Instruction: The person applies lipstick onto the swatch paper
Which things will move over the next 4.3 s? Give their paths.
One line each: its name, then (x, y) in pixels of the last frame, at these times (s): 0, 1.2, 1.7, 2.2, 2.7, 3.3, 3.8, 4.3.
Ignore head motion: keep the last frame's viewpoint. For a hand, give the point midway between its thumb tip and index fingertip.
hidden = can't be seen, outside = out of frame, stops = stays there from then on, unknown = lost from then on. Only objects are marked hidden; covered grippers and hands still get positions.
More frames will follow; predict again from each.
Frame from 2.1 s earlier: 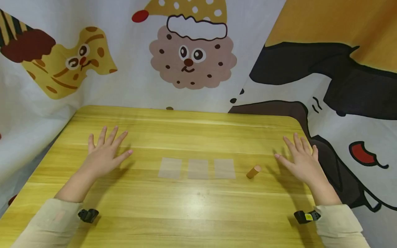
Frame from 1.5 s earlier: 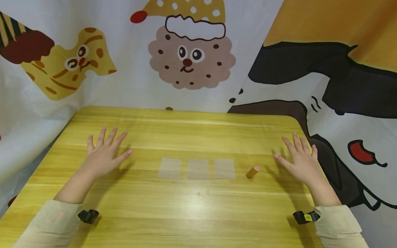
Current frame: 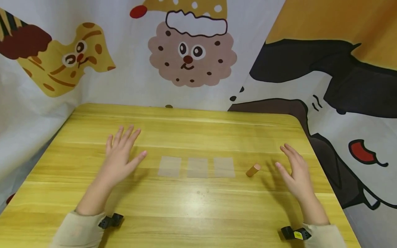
red lipstick in rose-gold tube: (250, 173) (250, 173) (250, 173) (249, 173) (244, 173) (238, 168) (234, 165) (230, 164)
rose-gold lipstick cap: (255, 169) (255, 169) (256, 168) (254, 169) (247, 169) (241, 162) (234, 158) (227, 159)
left hand: (143, 141) (173, 145) (184, 145) (192, 144) (195, 144) (199, 143) (207, 144) (216, 151)
right hand: (281, 155) (259, 172) (251, 175) (251, 176) (245, 175) (241, 170) (234, 165) (230, 165)

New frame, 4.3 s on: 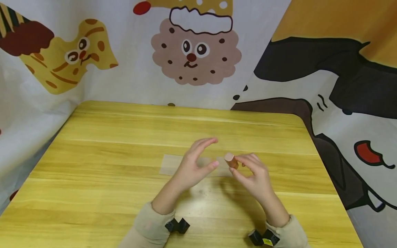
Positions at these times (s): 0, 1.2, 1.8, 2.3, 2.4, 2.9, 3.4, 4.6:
rose-gold lipstick cap: (230, 159) (221, 162) (220, 163) (220, 164) (219, 164) (192, 145) (172, 137) (147, 134)
left hand: (220, 151) (225, 165) (223, 166) (223, 168) (223, 168) (195, 146) (173, 137) (151, 134)
right hand: (233, 165) (227, 169) stops

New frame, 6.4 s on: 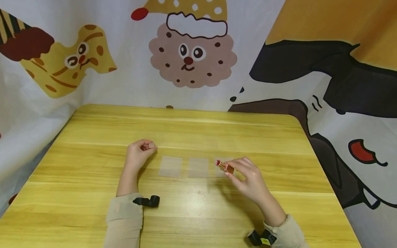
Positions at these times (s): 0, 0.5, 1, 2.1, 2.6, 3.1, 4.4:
left hand: (155, 147) (156, 147) (156, 146) (169, 137) (186, 144) (200, 152) (224, 168)

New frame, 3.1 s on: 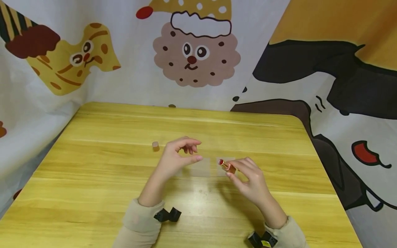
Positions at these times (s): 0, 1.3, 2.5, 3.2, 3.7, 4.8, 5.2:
left hand: (203, 151) (226, 167) stops

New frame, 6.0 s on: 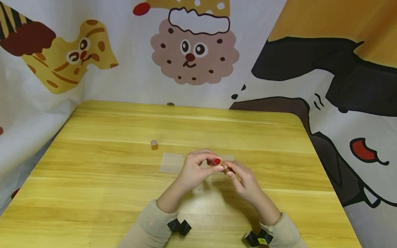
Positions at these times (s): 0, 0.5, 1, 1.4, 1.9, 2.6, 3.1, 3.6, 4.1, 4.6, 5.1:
left hand: (224, 167) (224, 168) (224, 167) (222, 165) (222, 165) (212, 162) (190, 158) (177, 158) (173, 159) stops
right hand: (226, 169) (226, 170) (227, 169) (226, 168) (229, 169) (233, 168) (234, 166) (232, 166) (229, 166) (226, 168) (223, 168)

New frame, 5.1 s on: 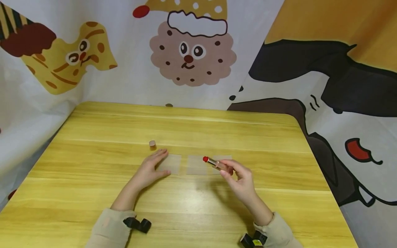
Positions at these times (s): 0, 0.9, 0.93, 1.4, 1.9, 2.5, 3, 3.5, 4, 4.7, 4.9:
red lipstick in rose-gold tube: (215, 163) (201, 155) (201, 155) (193, 155) (188, 157) (182, 159) (181, 160) (182, 160) (182, 160) stops
right hand: (221, 167) (208, 159) (207, 159) (199, 159) (193, 159) (187, 160) (185, 161) (186, 161) stops

